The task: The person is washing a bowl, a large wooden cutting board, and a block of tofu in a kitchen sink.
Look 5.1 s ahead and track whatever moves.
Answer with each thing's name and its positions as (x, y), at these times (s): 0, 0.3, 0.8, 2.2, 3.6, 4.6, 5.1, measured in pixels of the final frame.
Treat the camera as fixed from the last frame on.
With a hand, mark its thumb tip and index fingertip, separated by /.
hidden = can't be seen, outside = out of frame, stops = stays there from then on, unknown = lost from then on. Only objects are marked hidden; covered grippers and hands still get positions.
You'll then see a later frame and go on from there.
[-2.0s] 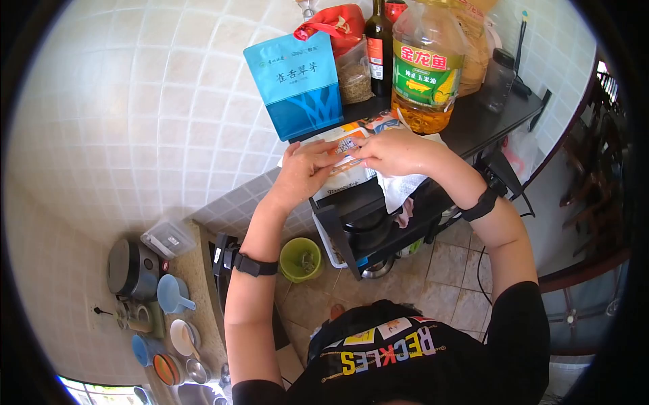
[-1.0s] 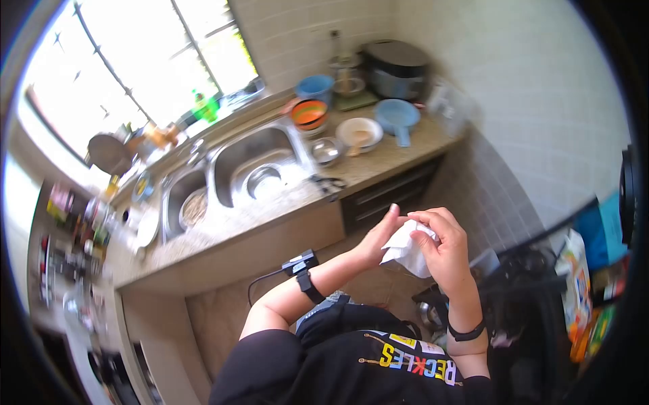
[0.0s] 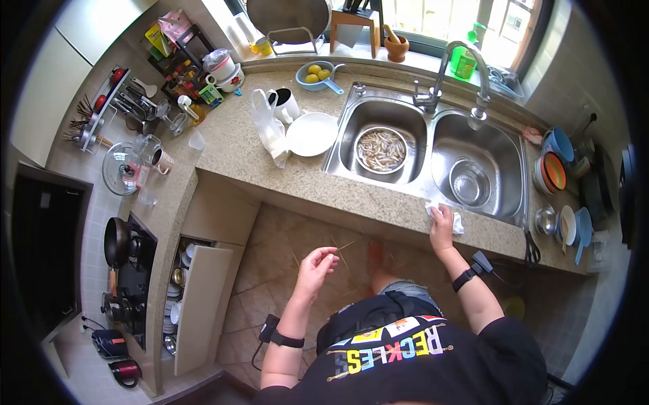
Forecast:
white paper wipe: (446, 218) (429, 192) hidden (410, 124) (453, 230) (434, 191) (434, 191)
left hand: (331, 253)/(335, 248) (305, 183)/(307, 178) (265, 113)/(252, 107) (282, 116)/(283, 101) (458, 218)/(465, 217) (426, 161)/(427, 159) (429, 95)/(412, 84)
right hand: (435, 217)/(432, 206) (421, 213)/(422, 193) (346, 142)/(350, 129) (398, 92)/(413, 84) (490, 134)/(490, 136) (515, 150)/(513, 146) (490, 152)/(486, 148)

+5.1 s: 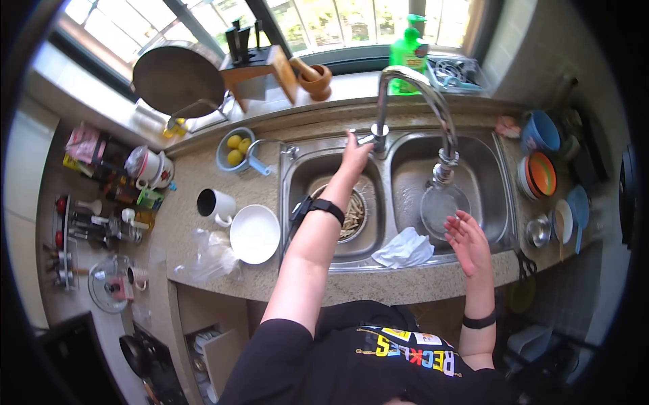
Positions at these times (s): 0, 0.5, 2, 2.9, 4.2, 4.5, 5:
white bowl: (255, 234) (255, 234) (255, 234) (303, 227) (256, 230) (248, 231) (241, 232)
left hand: (372, 141)/(348, 127) (317, 230)/(316, 217) (198, 245)/(191, 237) (174, 245)/(176, 245) (172, 251)/(172, 244) (179, 256)/(177, 248) (169, 247)/(170, 241)
right hand: (464, 220)/(458, 209) (411, 233)/(410, 219) (221, 278)/(216, 268) (305, 251)/(302, 247) (266, 244)/(275, 237) (272, 239)/(285, 225) (218, 215)/(225, 202)

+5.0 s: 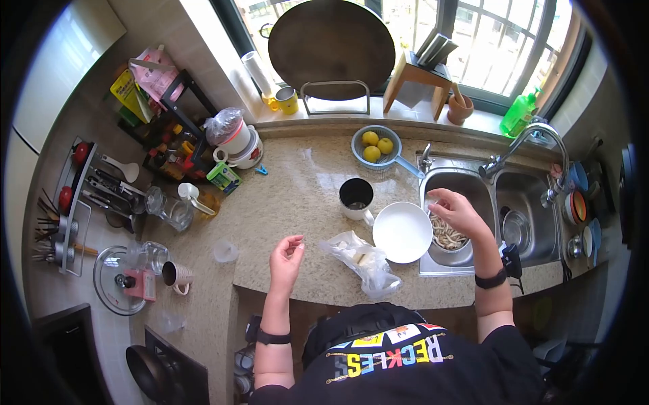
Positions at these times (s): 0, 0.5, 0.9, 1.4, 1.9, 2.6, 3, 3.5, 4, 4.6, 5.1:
small translucent plastic cup: (224, 251) (224, 251) (224, 248) (206, 283) stops
white mug with dark interior: (356, 198) (356, 198) (356, 198) (356, 198) (346, 201) (183, 246) (186, 248) (186, 238) stops
blue strainer with yellow fruit: (376, 147) (376, 147) (376, 147) (376, 147) (376, 147) (376, 147) (376, 147) (376, 147) (376, 147) (345, 147) (235, 218)
left hand: (302, 243)/(302, 234) (264, 265)/(250, 255) (230, 250)/(204, 240) (213, 282)/(189, 273) (210, 288)/(184, 277) (205, 289)/(187, 280) (194, 284)/(186, 278) (187, 182)/(188, 177) (273, 117)/(277, 117) (233, 211)/(229, 200) (198, 243)/(181, 226)
right hand: (431, 204)/(431, 193) (389, 199)/(388, 188) (355, 203)/(356, 192) (343, 199)/(356, 170) (347, 208)/(342, 178) (192, 257)/(178, 235) (194, 259)/(183, 236) (224, 180)/(232, 162) (391, 159)/(404, 146) (361, 164)/(369, 162) (257, 222)/(262, 215)

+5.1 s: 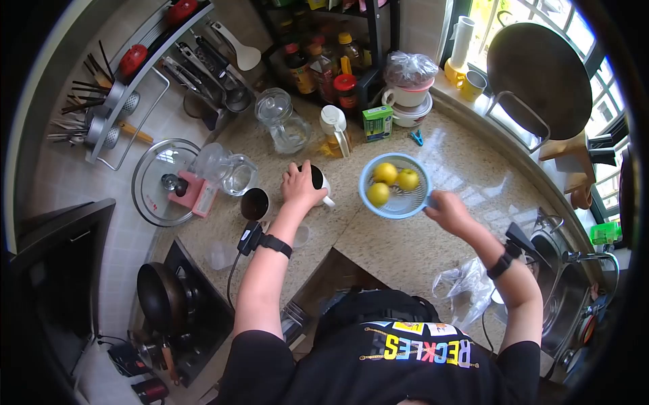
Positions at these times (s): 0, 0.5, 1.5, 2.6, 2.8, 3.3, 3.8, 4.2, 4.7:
white mug with dark interior: (315, 183) (288, 172) hidden hidden hidden hidden (284, 172) stops
blue strainer with yellow fruit: (394, 186) (337, 193) (347, 192) stops
large round wooden cutting board: (537, 81) (537, 81) (537, 81) (537, 77) (548, 70) (550, 89) (459, 209) (444, 211) (445, 210)
left hand: (323, 190)/(306, 158) (294, 175)/(284, 150) (478, 32)/(477, 25) unknown
right hand: (424, 208)/(430, 202) (363, 213)/(371, 207) (579, 135)/(577, 142) (568, 124)/(568, 122) (575, 120)/(575, 119) (607, 143)/(600, 141) (512, 214)/(502, 224) (494, 217)/(486, 228) (497, 229)/(493, 235)

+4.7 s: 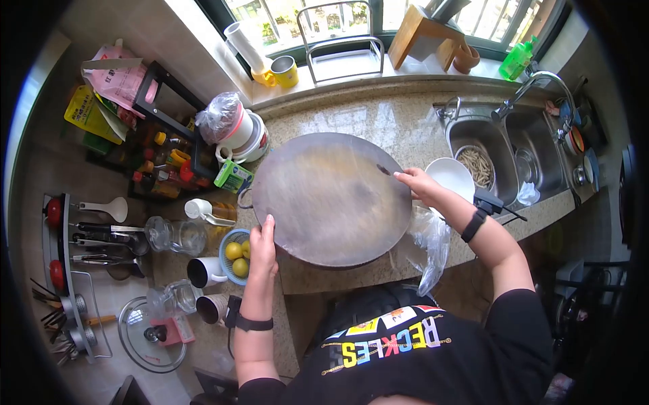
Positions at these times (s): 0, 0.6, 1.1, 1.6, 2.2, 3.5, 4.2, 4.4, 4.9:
clear plastic bag of tofu: (428, 243) (420, 236) (418, 236) (452, 221) (419, 123) stops
large round wooden cutting board: (333, 199) (336, 202) (334, 202) (334, 199) (345, 203) (396, 216) (518, 286) (539, 267) (557, 184)
left hand: (268, 214)/(275, 220) (269, 213)/(275, 213) (264, 205)/(274, 205) (265, 205)/(274, 206) (278, 230)/(281, 231) (331, 271)/(324, 260) (461, 338)/(451, 313) (492, 305)/(490, 288) (536, 197)/(531, 193)
right hand: (394, 171)/(400, 174) (424, 265)/(415, 235) (431, 229)/(435, 231) (470, 206)/(477, 211) (433, 108)/(441, 110) (429, 193)/(418, 197) (535, 260)/(521, 256) (552, 252)/(540, 250) (568, 191)/(559, 190)

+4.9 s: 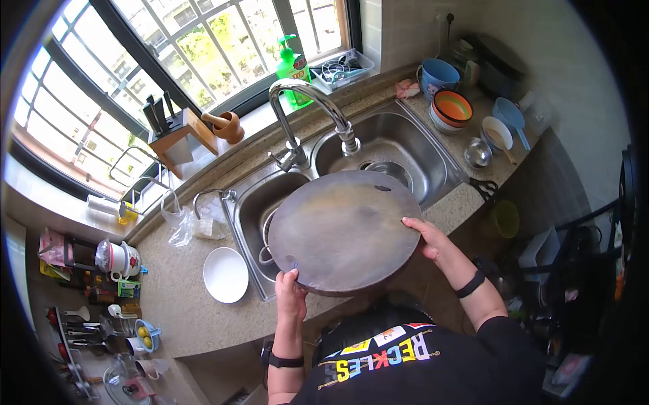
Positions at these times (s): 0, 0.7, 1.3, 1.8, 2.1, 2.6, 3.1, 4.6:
large round wooden cutting board: (344, 232) (347, 201) (343, 195) (342, 200) (339, 202) (343, 201) (346, 198) (349, 198)
chrome gooseneck faucet spout: (306, 89) (306, 89) (306, 89) (306, 89) (309, 85) (280, 124) (274, 119) (274, 119)
left hand: (292, 269)/(296, 262) (327, 248)/(320, 241) (327, 247)/(322, 241) (327, 246)/(325, 243) (328, 243)/(323, 237) stops
right hand: (405, 217)/(399, 216) (396, 192)/(395, 190) (262, 192)/(270, 157) (252, 208)/(259, 175) (360, 164)/(361, 157) (325, 199)/(314, 168) (319, 228)/(310, 206) (323, 206)/(319, 185)

